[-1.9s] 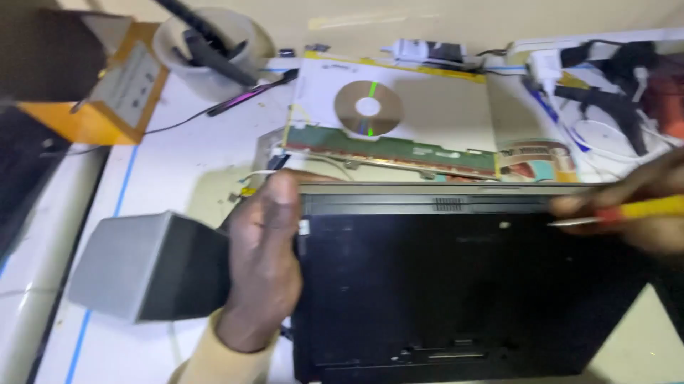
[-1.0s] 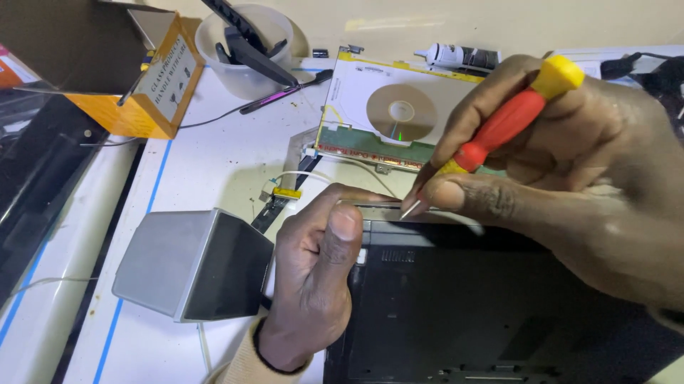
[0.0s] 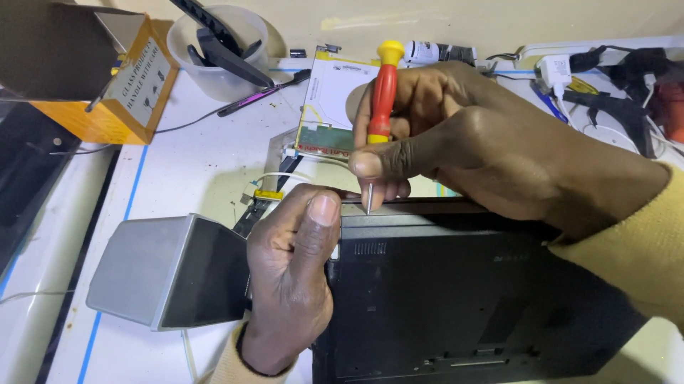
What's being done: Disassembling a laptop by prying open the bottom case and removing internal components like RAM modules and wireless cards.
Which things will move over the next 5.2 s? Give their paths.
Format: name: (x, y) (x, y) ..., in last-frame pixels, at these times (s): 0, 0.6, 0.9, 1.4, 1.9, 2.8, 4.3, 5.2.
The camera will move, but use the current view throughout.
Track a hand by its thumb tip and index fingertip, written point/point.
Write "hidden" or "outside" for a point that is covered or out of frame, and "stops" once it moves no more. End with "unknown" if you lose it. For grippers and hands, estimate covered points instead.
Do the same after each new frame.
black laptop: (481, 293) (473, 289) (462, 296) (468, 292) (465, 281) (458, 288) (470, 295) (470, 295)
black laptop bottom cover: (481, 301) (473, 289) (464, 283) (469, 282) (461, 261) (454, 268) (469, 272) (477, 272)
red and yellow screwdriver: (382, 112) (408, 104) (447, 185) (441, 180) outside (575, 363) outside (646, 339)
left hand: (324, 201)/(331, 243) (318, 185)/(314, 232) (297, 174)/(293, 222) (373, 225)/(352, 171) (374, 211)/(353, 169) (385, 197)/(338, 193) outside/(461, 313) outside/(450, 294)
right hand: (350, 169)/(375, 167) (364, 163)/(365, 150) (392, 261)/(432, 182) (385, 263)/(415, 182) (652, 197)/(639, 195) (575, 305)/(580, 296) (522, 339)/(518, 317) (592, 297)/(571, 269)

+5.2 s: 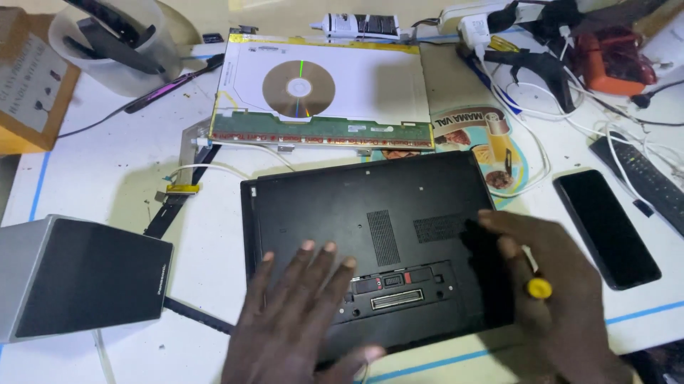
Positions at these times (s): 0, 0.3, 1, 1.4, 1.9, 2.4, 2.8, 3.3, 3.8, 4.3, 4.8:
black laptop bottom cover: (376, 239) (382, 241) (416, 147) (498, 70) (440, 77) stops
red and yellow screwdriver: (537, 284) (471, 160) (557, 33) (618, 86) (570, 101) (412, 213) (405, 216) (422, 293) (418, 286) (440, 286) (440, 291)
left hand: (377, 348)/(348, 263) (313, 201)/(279, 172) (239, 106)/(248, 102) (258, 141)/(267, 139) (330, 196)/(334, 186) (351, 232)/(360, 219) (353, 236)/(369, 215) (365, 248)/(367, 217) (380, 269)/(370, 216) (376, 262)/(371, 214) (386, 276)/(374, 216)
right hand: (490, 249)/(474, 225) (452, 144)/(451, 150) (498, 23)/(519, 72) (592, 60)/(585, 91) (552, 83)/(549, 106) (376, 213)/(376, 211) (375, 214)/(383, 211) (399, 277)/(387, 268) (403, 272)/(388, 270) (403, 273)/(401, 263) (406, 270)/(397, 256)

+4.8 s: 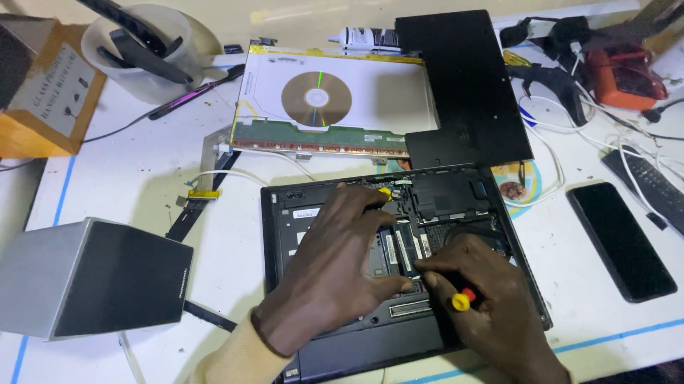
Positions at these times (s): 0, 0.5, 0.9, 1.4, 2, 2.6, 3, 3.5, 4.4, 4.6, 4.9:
red and yellow screwdriver: (463, 299) (467, 298) (455, 282) (415, 229) (420, 228) (440, 285) (415, 278) (412, 227) (491, 289) stops
blue RAM module: (404, 251) (333, 216) (302, 201) (294, 194) stops
blue RAM module: (389, 251) (389, 251) (389, 251) (389, 251) (389, 251) (389, 251) (389, 251) (389, 251) (396, 246) (394, 247) (365, 225)
left hand: (407, 283)/(396, 223) (343, 252)/(326, 194) (338, 227)/(317, 173) (390, 251)/(388, 221) (398, 254)/(383, 232) (375, 239)/(381, 227) (370, 244)/(381, 224) (374, 256)/(381, 223) (408, 284)/(388, 222) (406, 283)/(384, 228) (379, 257)/(352, 204)
right hand: (428, 278)/(418, 263) (433, 275)/(423, 264) (423, 257)/(416, 242) (397, 228)/(397, 221) (396, 228)/(409, 222) (431, 279)/(403, 272) (417, 283)/(402, 274) (405, 225)/(391, 211) (456, 248)/(459, 243) (461, 248)/(464, 246) (461, 250)/(462, 248)

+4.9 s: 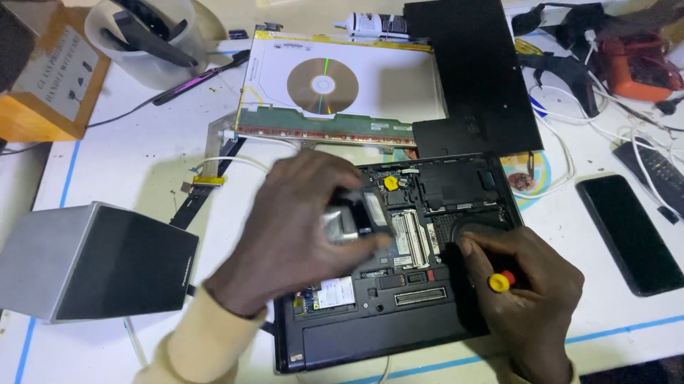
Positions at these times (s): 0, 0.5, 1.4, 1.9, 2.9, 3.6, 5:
red and yellow screwdriver: (502, 281) (537, 285) (574, 270) (572, 271) (577, 265) (572, 262) (565, 262)
blue RAM module: (303, 181) (310, 181) (238, 163) (250, 162) stops
blue RAM module: (371, 212) (302, 190) (231, 168) (241, 170) stops
left hand: (384, 245)/(358, 191) (312, 218)/(280, 177) (255, 177)/(217, 133) (289, 170)/(286, 154) (278, 151)/(284, 144) (358, 169)/(377, 163) (413, 178)/(401, 182)
right hand: (468, 240)/(469, 238) (495, 234)/(497, 237) (543, 240)/(549, 238) (541, 241)/(544, 238) (540, 236)/(540, 236) (535, 237)/(537, 245) (529, 239)/(531, 243)

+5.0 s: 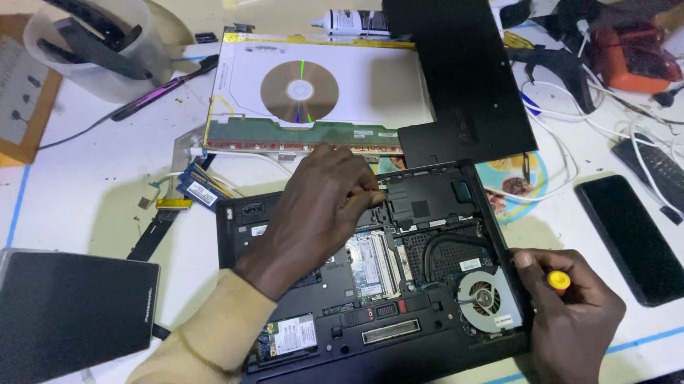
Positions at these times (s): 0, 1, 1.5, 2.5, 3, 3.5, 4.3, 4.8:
red and yellow screwdriver: (558, 282) (559, 282) (558, 283) (564, 282) (573, 216) (376, 192) (447, 196) (534, 102)
yellow coin cell battery: hidden hidden (356, 203) (358, 203) (330, 190) (331, 184) stops
left hand: (384, 195)/(371, 200) (373, 208)/(379, 211) (345, 210)/(352, 198) (363, 214)/(362, 194) (328, 201)/(343, 190) (326, 185)/(340, 175) (328, 189)/(334, 182) (324, 188)/(332, 176)
right hand: (518, 255)/(521, 259) (519, 255)/(523, 260) (520, 254)/(525, 258) (522, 255)/(528, 257) (523, 182)/(527, 184) (391, 199)/(350, 201) (428, 216)/(434, 223) (504, 112)/(494, 126)

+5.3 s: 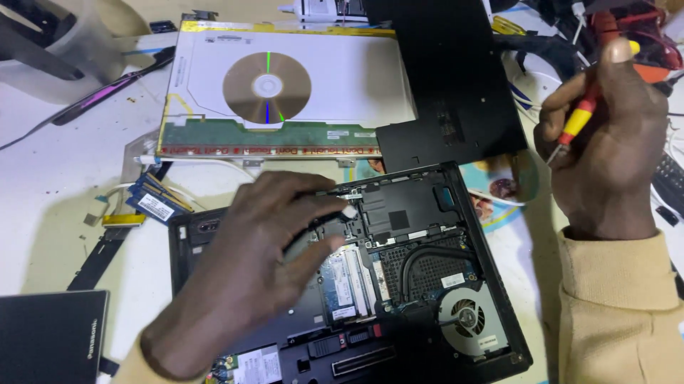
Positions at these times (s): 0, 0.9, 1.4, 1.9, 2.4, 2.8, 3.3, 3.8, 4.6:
red and yellow screwdriver: (585, 109) (505, 130) (492, 139) (490, 134) (522, 113) (492, 124) (479, 144) (494, 145) (405, 223)
left hand: (338, 239)/(345, 205) (353, 253)/(363, 213) (343, 255)/(346, 258) (336, 256)/(343, 262) (339, 253)/(366, 230) (345, 250)/(368, 232) (304, 267)/(375, 237) (341, 252)/(356, 251) (344, 249)/(362, 246)
right hand: (620, 45)/(552, 102) (478, 110)/(477, 146) (461, 130)/(472, 157) (459, 133)/(466, 160) (487, 90)/(490, 145) (464, 117)/(471, 156) (451, 149)/(461, 175) (483, 121)/(461, 164) (377, 247)/(382, 241)

